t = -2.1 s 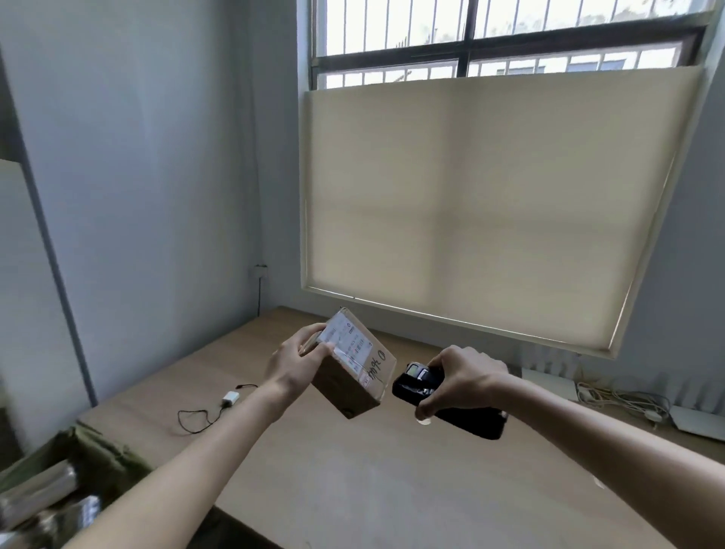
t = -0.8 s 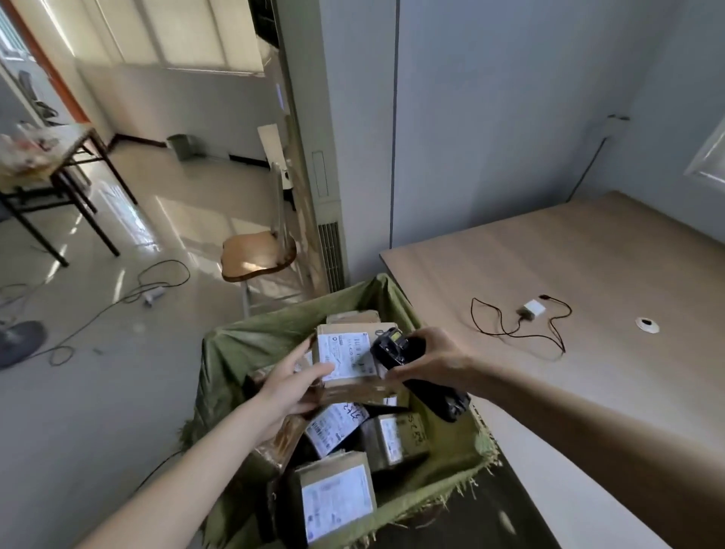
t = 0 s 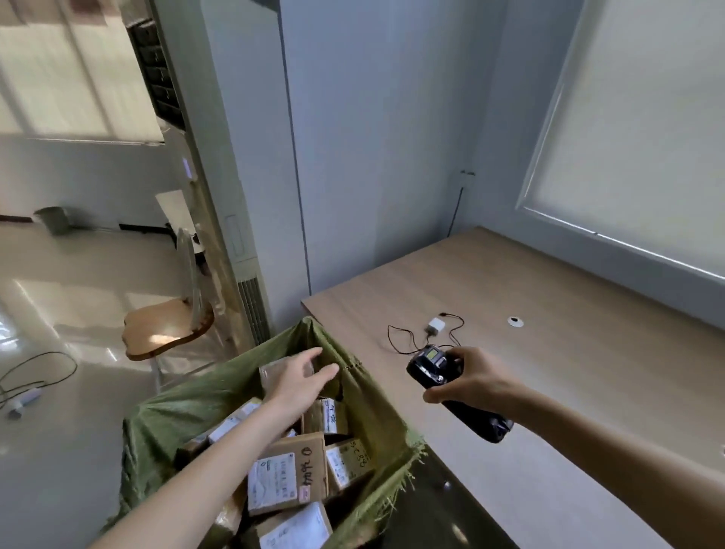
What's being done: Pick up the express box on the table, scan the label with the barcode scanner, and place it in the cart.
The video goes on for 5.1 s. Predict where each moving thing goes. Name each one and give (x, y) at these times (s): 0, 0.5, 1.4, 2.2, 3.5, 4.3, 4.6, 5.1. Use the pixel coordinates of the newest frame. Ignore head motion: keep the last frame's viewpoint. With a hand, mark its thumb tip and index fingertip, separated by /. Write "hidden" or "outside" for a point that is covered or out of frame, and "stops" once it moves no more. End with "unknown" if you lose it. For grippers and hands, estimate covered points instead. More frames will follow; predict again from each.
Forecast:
black handheld barcode scanner: (459, 394) outside hidden hidden hidden hidden hidden hidden
left hand: (336, 363)/(322, 347) outside unknown
right hand: (425, 402)/(437, 378) outside unknown

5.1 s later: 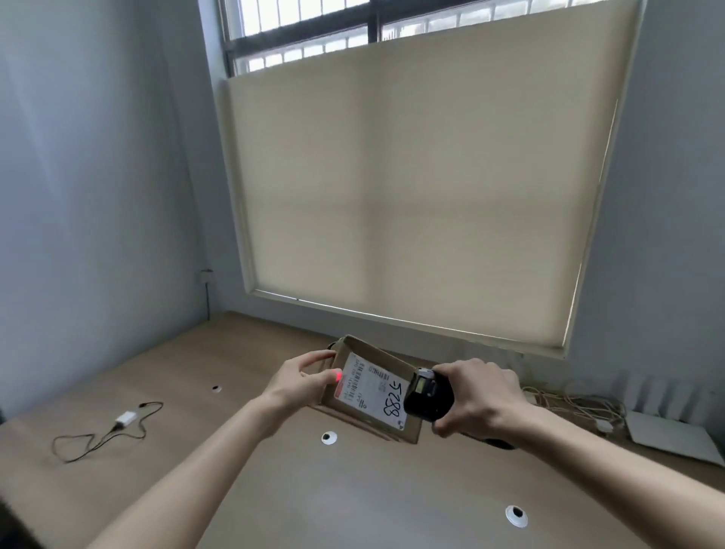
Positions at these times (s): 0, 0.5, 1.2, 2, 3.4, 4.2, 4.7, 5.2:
black handheld barcode scanner: (444, 401) (359, 415) (223, 435) outside outside (96, 426) outside outside
cardboard box marked 5288: (372, 389) (290, 402) (136, 451) outside outside hidden hidden hidden
left hand: (342, 373)/(338, 354) (260, 386)/(256, 366) (97, 437)/(98, 412) outside outside (46, 379)/(82, 341) (371, 483)/(398, 418) (622, 503)/(612, 455)
right hand: (439, 428)/(439, 391) (365, 446)/(363, 399) (229, 475)/(233, 421) outside outside (62, 426)/(117, 395) outside outside

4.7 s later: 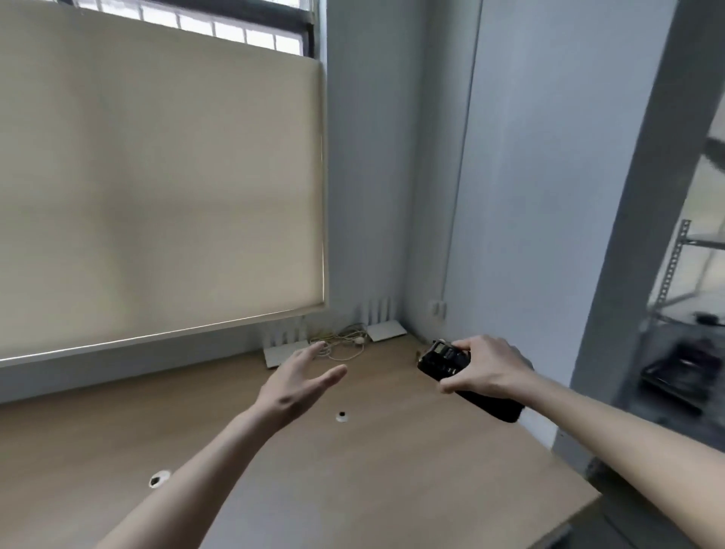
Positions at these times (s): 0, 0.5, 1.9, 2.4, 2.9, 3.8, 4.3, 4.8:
black handheld barcode scanner: (470, 380) (503, 353) (476, 371) (474, 369) (461, 363) (457, 319) (472, 332) (441, 351)
clear-taped cardboard box with blue and white label: (450, 370) (450, 370) (455, 366) (451, 359) (431, 347) (418, 303) (429, 305) (377, 342)
left hand: (345, 366)/(325, 340) (411, 337)/(397, 324) (450, 358)/(441, 354) (442, 351)/(436, 361) (418, 345)/(411, 335) (395, 293)/(393, 293) (417, 310)/(401, 294) (361, 333)/(349, 321)
right hand: (441, 388)/(451, 371) (478, 350)/(491, 345) (465, 365)/(473, 367) (461, 361)/(470, 361) (444, 359)/(450, 351) (442, 312)/(440, 304) (458, 331)/(451, 321) (429, 361)/(422, 345)

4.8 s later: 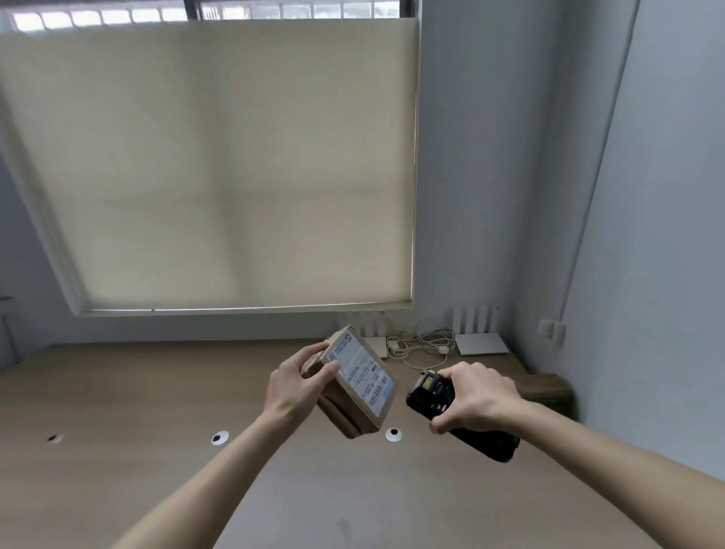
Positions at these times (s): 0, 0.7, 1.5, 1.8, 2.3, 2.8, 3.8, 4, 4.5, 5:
black handheld barcode scanner: (460, 415) (395, 434) outside outside hidden outside outside outside outside outside
clear-taped cardboard box with blue and white label: (351, 381) (254, 392) outside hidden hidden outside outside hidden hidden hidden
left hand: (338, 363)/(332, 344) (248, 370)/(243, 345) outside outside unknown
right hand: (431, 427)/(437, 396) (361, 452)/(378, 413) outside outside unknown

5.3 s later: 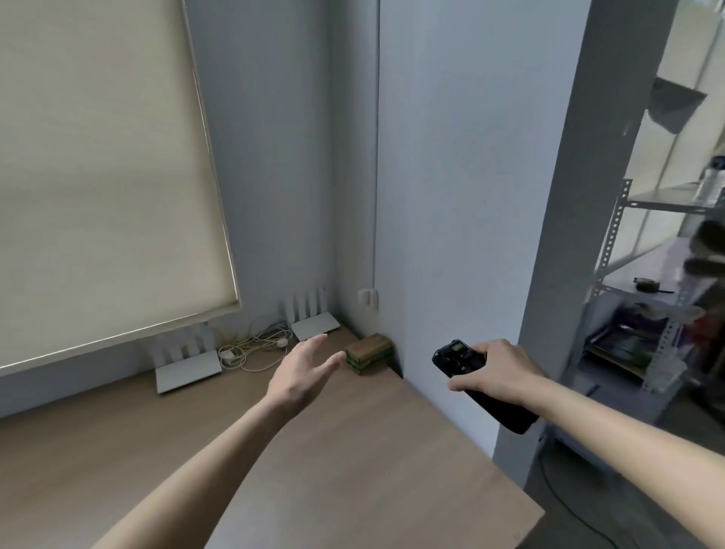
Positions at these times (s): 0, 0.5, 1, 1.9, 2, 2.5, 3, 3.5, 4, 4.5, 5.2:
black handheld barcode scanner: (485, 386) (416, 340) (392, 342) (380, 340) (378, 340) (360, 341) (345, 321) (357, 318) (397, 342) (406, 363) (316, 421)
cardboard box with green tape: (369, 353) (369, 353) (369, 353) (357, 352) (353, 351) (327, 348) (301, 324) (303, 318) (333, 335) (323, 347) (144, 437)
left hand: (342, 355)/(324, 335) (339, 336)/(328, 329) (348, 349)/(338, 349) (346, 357)/(335, 347) (341, 351)/(330, 345) (310, 353)/(298, 341) (279, 327)/(268, 315) (277, 323)/(260, 308) (296, 328)/(284, 327) (279, 342)/(275, 332) (82, 433)/(80, 395)
right hand: (449, 388)/(462, 374) (395, 342)/(404, 336) (377, 343)/(385, 340) (366, 337)/(375, 337) (362, 337)/(371, 336) (342, 337)/(348, 334) (325, 316)/(332, 311) (332, 315)/(339, 302) (372, 341)/(374, 322) (379, 368)/(376, 342) (291, 453)/(295, 416)

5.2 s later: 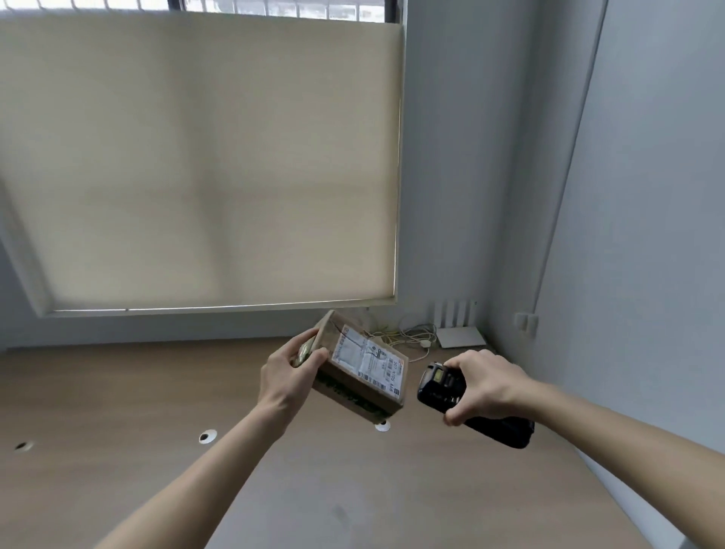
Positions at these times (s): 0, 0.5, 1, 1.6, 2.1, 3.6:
black handheld barcode scanner: (472, 405) (449, 410) (435, 407) (84, 465) outside outside
cardboard box with green tape: (352, 367) (306, 371) (293, 376) outside hidden hidden
left hand: (325, 349)/(323, 327) (277, 352)/(274, 329) (258, 359)/(257, 337) outside unknown
right hand: (448, 422)/(454, 395) (430, 432)/(434, 397) (407, 429)/(415, 395) (27, 492)/(32, 446) unknown

